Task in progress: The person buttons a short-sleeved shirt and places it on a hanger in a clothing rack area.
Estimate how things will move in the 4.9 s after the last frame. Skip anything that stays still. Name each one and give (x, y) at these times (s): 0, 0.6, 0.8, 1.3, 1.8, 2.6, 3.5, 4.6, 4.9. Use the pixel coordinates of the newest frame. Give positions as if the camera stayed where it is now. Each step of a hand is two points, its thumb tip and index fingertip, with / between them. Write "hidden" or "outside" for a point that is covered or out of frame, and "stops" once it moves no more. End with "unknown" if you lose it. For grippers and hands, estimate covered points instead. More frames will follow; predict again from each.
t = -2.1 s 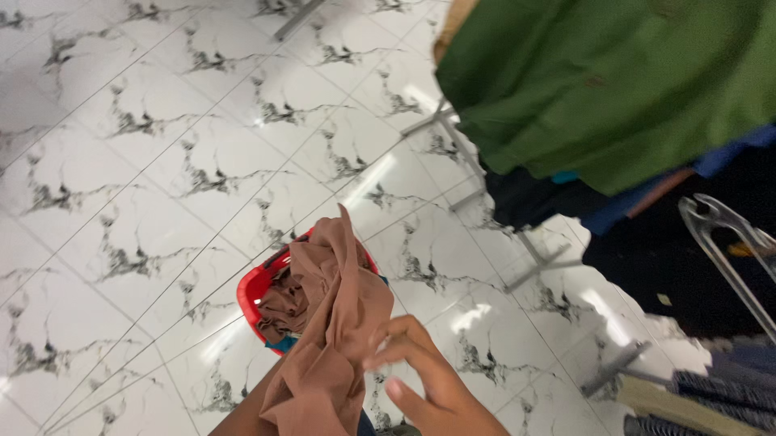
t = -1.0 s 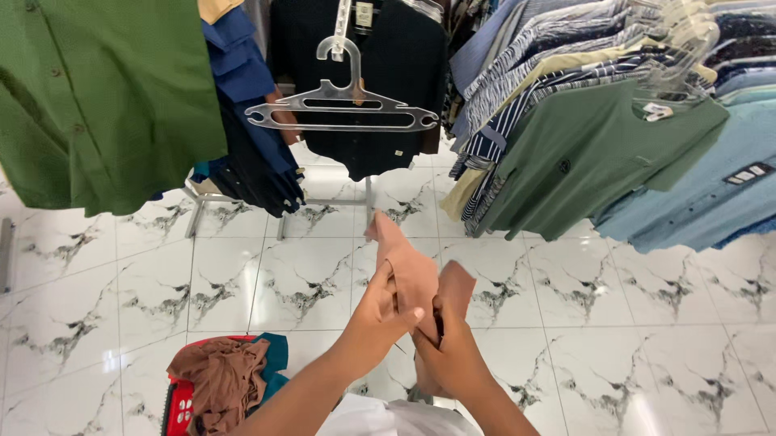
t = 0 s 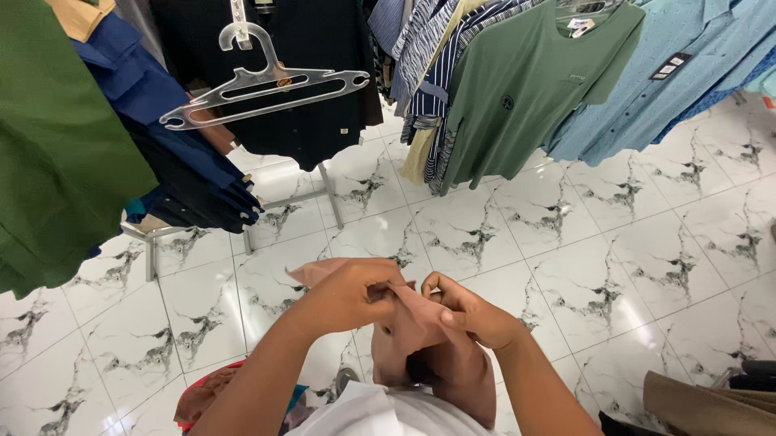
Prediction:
dusty pink short-sleeved shirt: (424, 333) (421, 275) (444, 282) (435, 283) (419, 312) (467, 260) (475, 204) (435, 178) (365, 202)
left hand: (381, 300)/(399, 301) (357, 247)/(366, 250) (369, 239)/(387, 240) (377, 260)/(385, 254) (369, 260)/(376, 265) (391, 212)/(402, 204) (412, 228)/(410, 220) (378, 124)/(368, 168) (318, 116)/(340, 143)
right hand: (448, 310)/(432, 302) (497, 289)/(494, 277) (507, 323)/(493, 321) (507, 288)/(519, 285) (500, 306)/(467, 310) (575, 236)/(560, 245) (585, 261)/(572, 267) (573, 155)/(575, 153) (459, 220)/(470, 214)

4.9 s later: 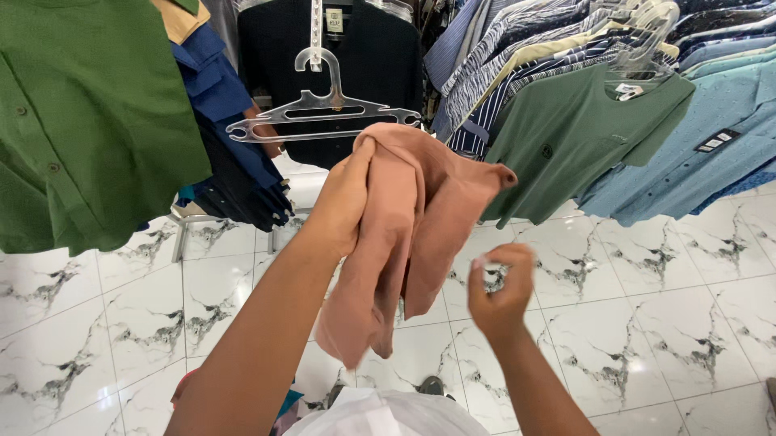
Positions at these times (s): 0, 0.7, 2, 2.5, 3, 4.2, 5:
dusty pink short-sleeved shirt: (400, 224) (290, 283) (312, 310) (326, 332) (322, 339) (293, 319) (283, 329)
left hand: (373, 141)/(387, 167) (213, 223)/(226, 210) (328, 282)/(328, 308) (316, 289)/(345, 289) (325, 286)/(304, 318) (233, 257)/(252, 284) (232, 264)/(251, 278)
right hand: (483, 257)/(496, 252) (342, 305)/(341, 300) (349, 310)/(359, 292) (361, 282)/(363, 281) (355, 304)/(357, 307) (378, 293)/(360, 297) (432, 272)/(450, 231)

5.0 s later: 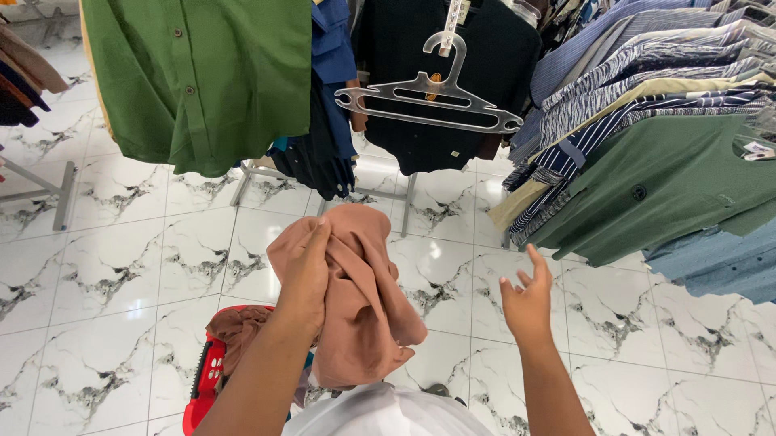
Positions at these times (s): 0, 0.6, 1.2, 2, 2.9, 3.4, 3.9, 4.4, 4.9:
dusty pink short-sleeved shirt: (355, 293) (380, 317) (370, 333) (336, 329) (380, 329) (394, 304) (397, 306) (423, 290) (452, 317)
left hand: (326, 220)/(338, 237) (366, 280)/(380, 260) (378, 285)/(398, 266) (314, 287)/(328, 248) (390, 288)/(398, 315) (365, 263)/(368, 274) (396, 294)/(417, 257) (364, 261)/(375, 254) (434, 313)/(432, 261)
right hand: (501, 281)/(531, 246) (462, 265)/(449, 272) (404, 304)/(411, 290) (481, 259)/(465, 274) (407, 303)/(396, 275) (397, 334)/(380, 303) (433, 271)/(427, 264) (511, 275)/(505, 286) (542, 328)/(510, 311)

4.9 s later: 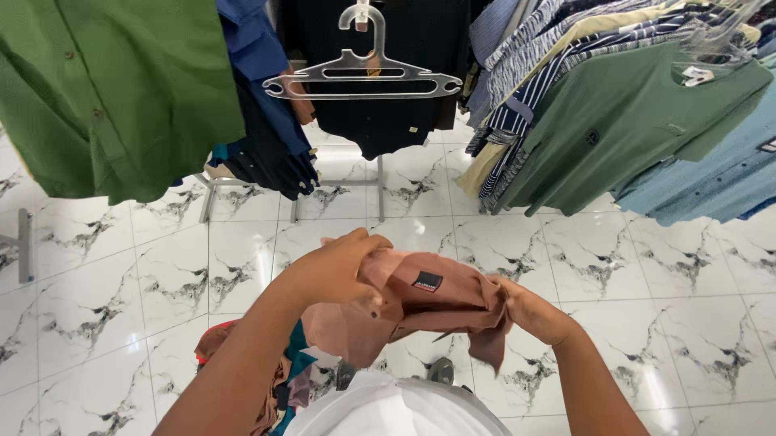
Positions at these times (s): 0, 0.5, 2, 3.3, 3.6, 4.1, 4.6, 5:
dusty pink short-sleeved shirt: (418, 300) (480, 301) (465, 269) (298, 145) (274, 137) (292, 159) (312, 128) (316, 150)
clear plastic hanger: (363, 76) (363, 76) (363, 76) (359, 82) (359, 95) (398, 124) (396, 171) (401, 176)
left hand: (392, 303)/(387, 249) (434, 265)/(429, 264) (396, 252)/(414, 237) (275, 132)/(289, 133) (260, 131)/(270, 132) (261, 140)/(266, 125) (268, 110)/(282, 102) (302, 113)/(311, 113)
right hand: (509, 293)/(479, 281) (547, 325)/(560, 339) (534, 245)/(524, 255) (403, 87)/(411, 49) (401, 94)/(398, 90) (433, 135)/(432, 136) (450, 175)/(447, 180) (454, 191)/(450, 189)

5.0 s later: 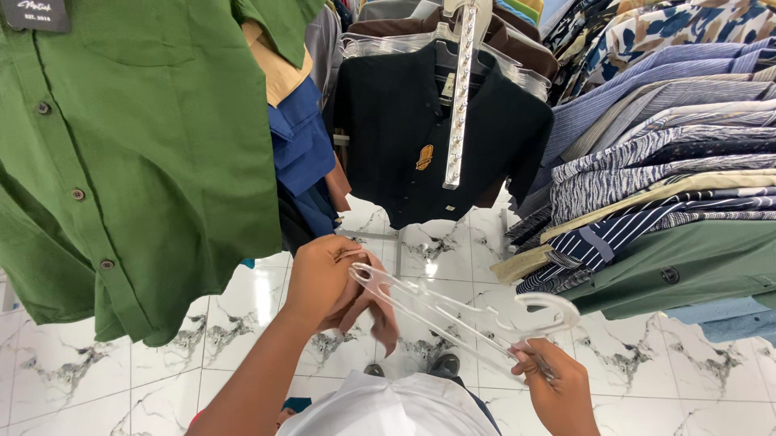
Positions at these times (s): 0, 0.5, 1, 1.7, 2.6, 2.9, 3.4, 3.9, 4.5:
dusty pink short-sleeved shirt: (366, 300) (381, 274) (342, 283) (333, 280) (353, 307) (366, 312) (366, 319) (364, 330) (388, 320)
clear plastic hanger: (455, 317) (429, 306) (418, 316) (418, 309) (423, 303) (422, 299) (426, 278) (424, 315) (369, 294)
left hand: (353, 253)/(363, 252) (375, 260)/(377, 257) (400, 281)/(408, 271) (378, 262)/(383, 268) (383, 287)/(385, 296) (370, 283)/(380, 293) (373, 285)/(335, 296) (353, 320)/(317, 339) (299, 304)/(287, 316)
right hand: (523, 358)/(518, 354) (486, 346)/(476, 337) (445, 339)/(436, 331) (465, 328)/(457, 321) (465, 315)/(459, 309) (459, 310)/(452, 305) (459, 322)/(482, 335) (401, 286)/(405, 290) (489, 270)/(489, 264)

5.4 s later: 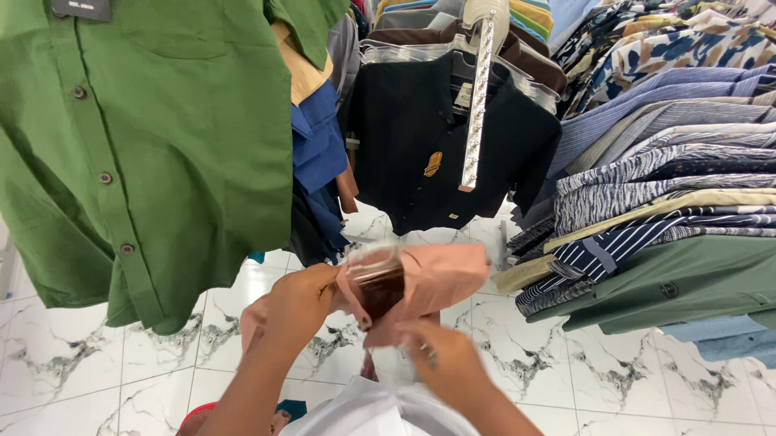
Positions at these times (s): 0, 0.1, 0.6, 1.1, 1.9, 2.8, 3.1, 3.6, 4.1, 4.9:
dusty pink short-sleeved shirt: (400, 294) (386, 298) (401, 309) (417, 311) (455, 325) (460, 301) (451, 274) (443, 243) (431, 260) (437, 247)
clear plastic hanger: (378, 272) (382, 274) (424, 292) (469, 285) (461, 287) (463, 222) (452, 220) (441, 219) (441, 225) (441, 225)
left hand: (318, 288)/(326, 294) (315, 291)/(328, 296) (330, 298)/(362, 303) (297, 279)/(304, 276) (379, 294)/(382, 294) (394, 246)/(382, 238) (358, 234)/(370, 222) (308, 233)/(330, 208) (279, 278)/(281, 276) (364, 215)/(351, 191)
right hand: (399, 344)/(390, 333) (440, 310)/(430, 302) (488, 302)/(458, 291) (519, 301)/(511, 293) (537, 317)/(542, 306) (545, 248)/(544, 250) (538, 249)/(539, 246) (543, 235)/(545, 229) (552, 289)/(559, 297) (512, 236)/(539, 218)

